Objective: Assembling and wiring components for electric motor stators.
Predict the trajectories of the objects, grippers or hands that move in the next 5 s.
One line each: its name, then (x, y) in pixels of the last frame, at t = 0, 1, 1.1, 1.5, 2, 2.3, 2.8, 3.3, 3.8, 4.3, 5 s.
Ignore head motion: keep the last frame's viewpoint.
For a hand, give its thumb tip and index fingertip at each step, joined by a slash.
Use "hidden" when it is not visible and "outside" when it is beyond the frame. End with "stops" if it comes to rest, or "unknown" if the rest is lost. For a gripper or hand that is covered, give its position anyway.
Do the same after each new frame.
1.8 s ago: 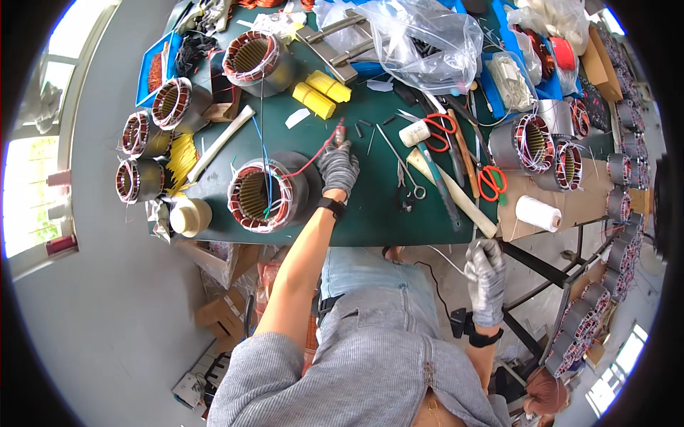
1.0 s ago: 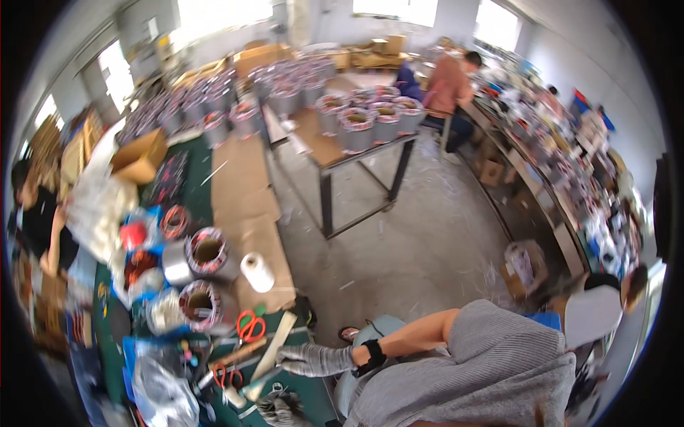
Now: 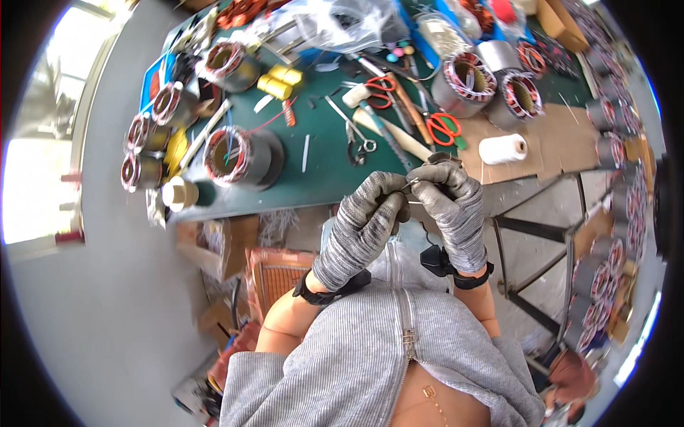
length of white lacing string: (411, 202) (402, 207) (401, 205) (369, 183) (311, 202) (314, 249) (235, 219) (208, 190) (205, 185) (204, 183) (210, 182)
thin metal lacing needle: (409, 185) (400, 204) (400, 201) (408, 161) hidden hidden hidden hidden hidden hidden hidden
left hand: (395, 199)/(406, 192) (390, 218)/(394, 200) (389, 219)/(389, 194) (312, 196)/(330, 178) (105, 240)/(109, 231) (114, 263)/(115, 261) (194, 222)/(201, 210) (191, 179)/(202, 177) (201, 190)/(209, 184) (196, 188)/(202, 184) (210, 190)/(207, 178)
right hand: (415, 187)/(411, 179) (403, 204)/(401, 194) (404, 199)/(402, 193) (431, 151)/(421, 146) (565, 162)/(563, 157) (571, 172)/(568, 167) (292, 187)/(284, 178) (227, 190)/(219, 175) (215, 196)/(209, 189) (212, 182)/(213, 178) (215, 178)/(220, 180)

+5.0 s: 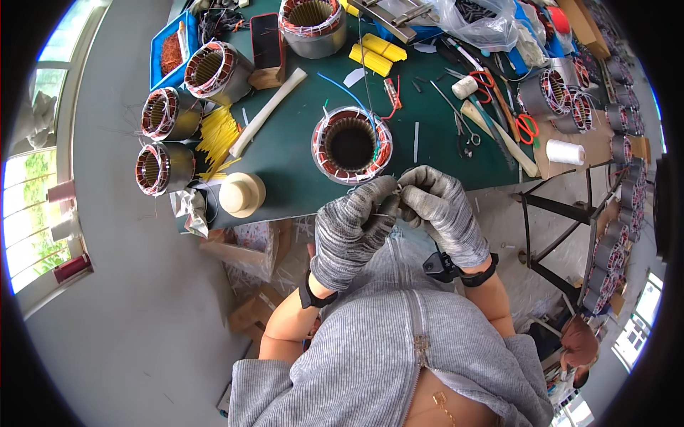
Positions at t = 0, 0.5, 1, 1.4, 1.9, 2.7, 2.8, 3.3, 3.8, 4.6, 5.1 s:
red lighter: (392, 93) (392, 93) (392, 93) (387, 92) (450, 142) (448, 186) (447, 184) (442, 184) (440, 183) (451, 165) (421, 110)
length of white lacing string: (393, 192) (399, 178) (404, 167) (392, 223) (421, 181) (436, 184) (439, 186) (441, 190) (444, 187) (443, 183) (419, 174)
left hand: (394, 203)/(394, 188) (403, 214)/(405, 209) (398, 211)/(395, 203) (347, 270)/(343, 266) (423, 183)/(404, 152) (429, 194)/(424, 182) (429, 197)/(425, 184) (432, 200)/(429, 189) (435, 196)/(431, 184) (436, 193)/(434, 183) (429, 184)/(417, 163)
right hand: (408, 189)/(401, 188) (411, 216)/(424, 209) (442, 107)/(441, 107) (381, 109)/(382, 96) (437, 168)/(427, 158) (457, 160)/(438, 198) (452, 162)/(434, 194) (453, 162)/(445, 201) (457, 162)/(447, 200) (469, 149)/(457, 195) (454, 130)/(458, 109)

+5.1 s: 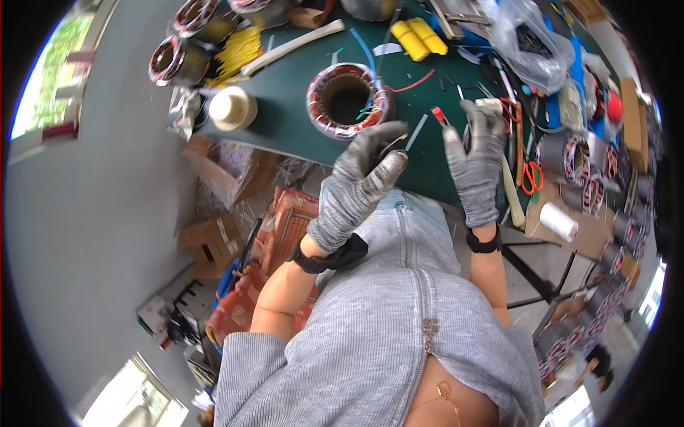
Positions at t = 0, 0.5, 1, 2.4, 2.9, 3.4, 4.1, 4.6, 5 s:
length of white lacing string: (398, 142) (386, 188) (444, 193) hidden (478, 277) (440, 269) (352, 198) (352, 185) (359, 173)
thin metal lacing needle: hidden (457, 122) hidden hidden hidden hidden (357, 139) (362, 130) (357, 126)
stator with red, blue and green leads: (347, 101) (347, 101) (347, 101) (347, 101) (347, 101) (358, 98) (356, 98) (355, 97) (356, 91)
chair with orange patterned cushion: (283, 240) (283, 240) (314, 267) (373, 261) (277, 210) stops
left hand: (401, 154)/(401, 133) (302, 183)/(277, 161) (386, 301)/(383, 298) (250, 225)/(248, 219) (291, 166)/(300, 155) (357, 118)/(358, 108) (343, 117)/(352, 104) (346, 121)/(356, 105) (348, 120)/(359, 91)
right hand: (456, 127)/(469, 108) (451, 133)/(439, 132) (513, 149)/(505, 145) (387, 280)/(384, 284) (526, 353)/(533, 357) (477, 326)/(497, 312) (363, 151)/(367, 149) (366, 135)/(371, 135) (358, 131)/(364, 127)

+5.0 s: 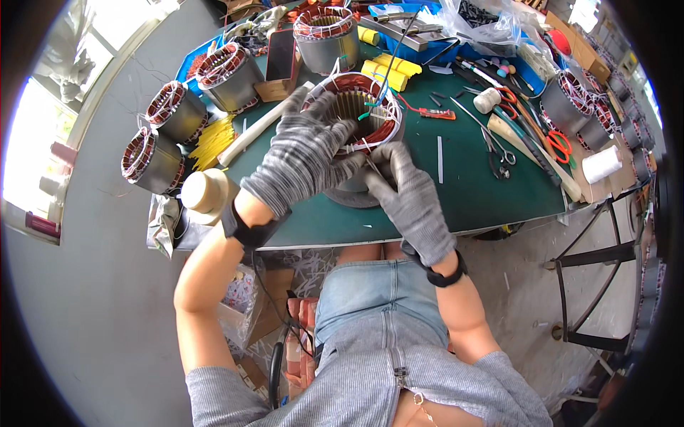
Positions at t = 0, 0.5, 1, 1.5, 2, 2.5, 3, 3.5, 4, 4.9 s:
length of white lacing string: (403, 219) (410, 170) (434, 177) (399, 223) (412, 255) (386, 218) (441, 194) (449, 207) (394, 188) (395, 180)
chair with orange patterned cushion: (300, 336) (300, 336) (300, 336) (298, 354) (298, 347) (305, 347) stops
left hand: (357, 162)/(356, 118) (253, 142)/(222, 94) (301, 316)/(297, 309) (314, 329)/(314, 315) (295, 373)/(303, 365) (323, 164)/(333, 152) (350, 174)/(376, 160) (358, 171)/(374, 160) (364, 176)/(379, 164) (381, 196)/(385, 171)
right hand: (375, 170)/(381, 162) (510, 186)/(497, 172) (518, 236)/(508, 230) (489, 188)/(482, 185) (471, 196)/(466, 193) (412, 171)/(424, 159) (488, 268)/(491, 274) (507, 308)/(509, 307) (407, 205)/(393, 205) (401, 189)/(402, 179)

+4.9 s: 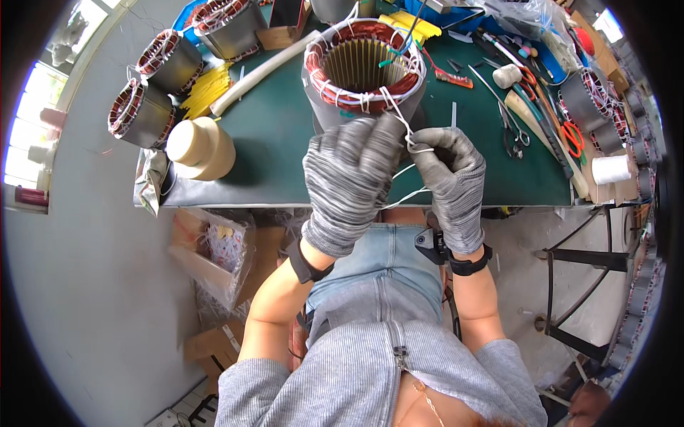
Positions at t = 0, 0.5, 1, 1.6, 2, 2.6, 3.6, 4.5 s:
length of white lacing string: (408, 139) (394, 149) (385, 123) (365, 182) (389, 184) (430, 181) (412, 213) (372, 190)
thin metal lacing needle: hidden hidden hidden hidden hidden (408, 122) (506, 205) hidden
stator with red, blue and green leads: (364, 77) (364, 77) (372, 70) (349, 72) (367, 73) (369, 74) (368, 76) (376, 73)
left hand: (390, 155)/(398, 127) (386, 163)/(389, 155) (371, 104)/(377, 78) (375, 104)/(366, 89) (387, 103)/(383, 88) (381, 111)/(382, 89) (352, 99)/(352, 78) (387, 102)/(393, 71)
right hand: (413, 149)/(416, 139) (409, 186)/(401, 171) (399, 152)/(402, 140) (432, 111)/(409, 108) (423, 141)/(413, 146) (419, 121)/(435, 136) (506, 210)/(512, 207) (428, 106)/(424, 96)

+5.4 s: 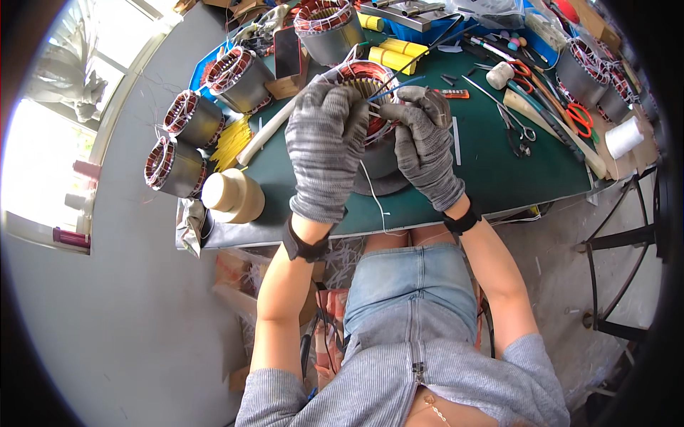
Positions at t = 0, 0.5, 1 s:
left hand: (360, 108)/(354, 100) (365, 142)/(367, 135) (373, 148)/(368, 131)
right hand: (400, 127)/(390, 114) (389, 147)/(382, 138) (373, 130)/(368, 116)

